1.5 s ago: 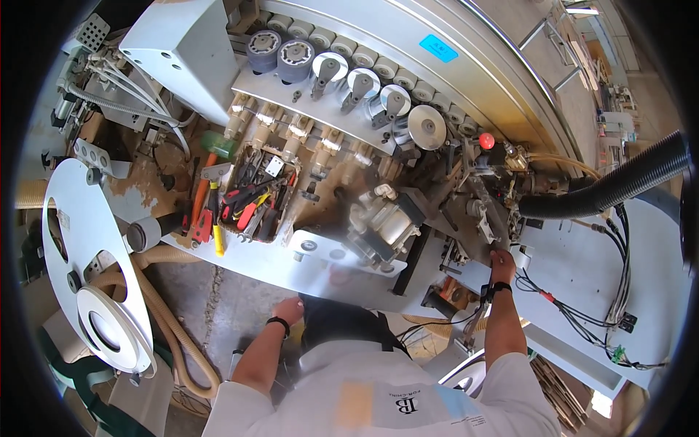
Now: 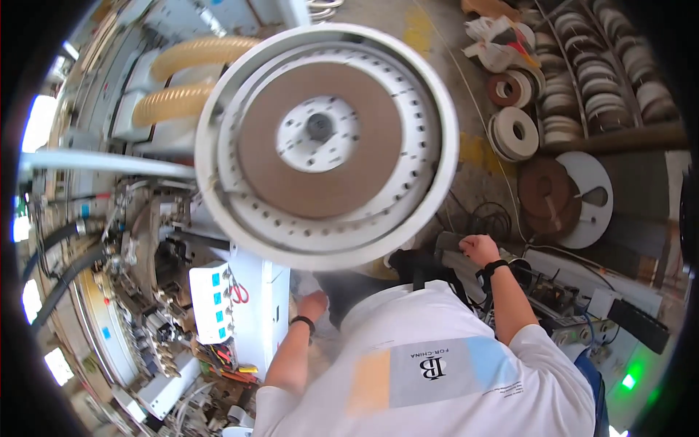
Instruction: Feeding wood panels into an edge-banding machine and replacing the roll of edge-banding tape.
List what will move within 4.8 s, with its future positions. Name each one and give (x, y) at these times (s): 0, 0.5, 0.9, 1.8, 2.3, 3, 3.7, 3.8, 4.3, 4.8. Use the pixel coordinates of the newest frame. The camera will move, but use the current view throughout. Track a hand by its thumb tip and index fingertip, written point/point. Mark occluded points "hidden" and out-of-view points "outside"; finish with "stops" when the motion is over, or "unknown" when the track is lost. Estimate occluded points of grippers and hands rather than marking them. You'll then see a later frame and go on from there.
left hand: (324, 297)/(323, 296) (386, 291)/(384, 284) (428, 172)/(421, 171) outside/(427, 2) outside outside outside outside outside outside
right hand: (462, 246)/(463, 246) (510, 192)/(509, 187) (536, 140)/(534, 140) outside/(495, 2) outside outside outside outside outside outside

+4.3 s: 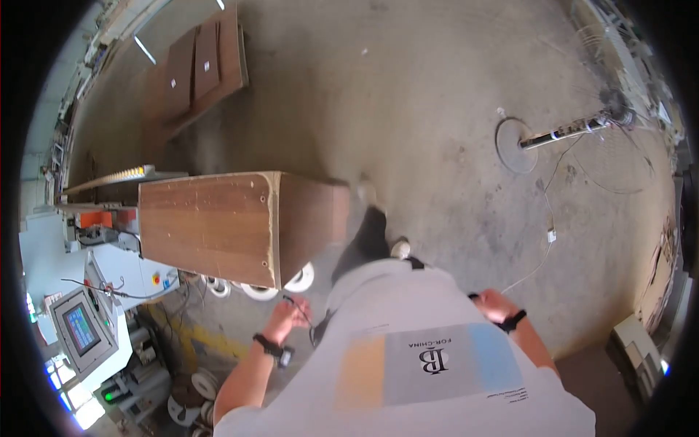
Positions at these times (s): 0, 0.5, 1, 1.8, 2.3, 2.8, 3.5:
left hand: (302, 308)/(306, 307) (368, 160)/(369, 160) (356, 83)/(352, 90) (227, 42)/(235, 35) (191, 55)/(202, 52) (200, 86)/(204, 88) (175, 126)/(179, 128)
right hand: (470, 305)/(476, 313) (426, 142)/(419, 139) (396, 21)/(393, 17) outside (206, 19)/(202, 23) (190, 33)/(190, 37) (212, 69)/(219, 70)

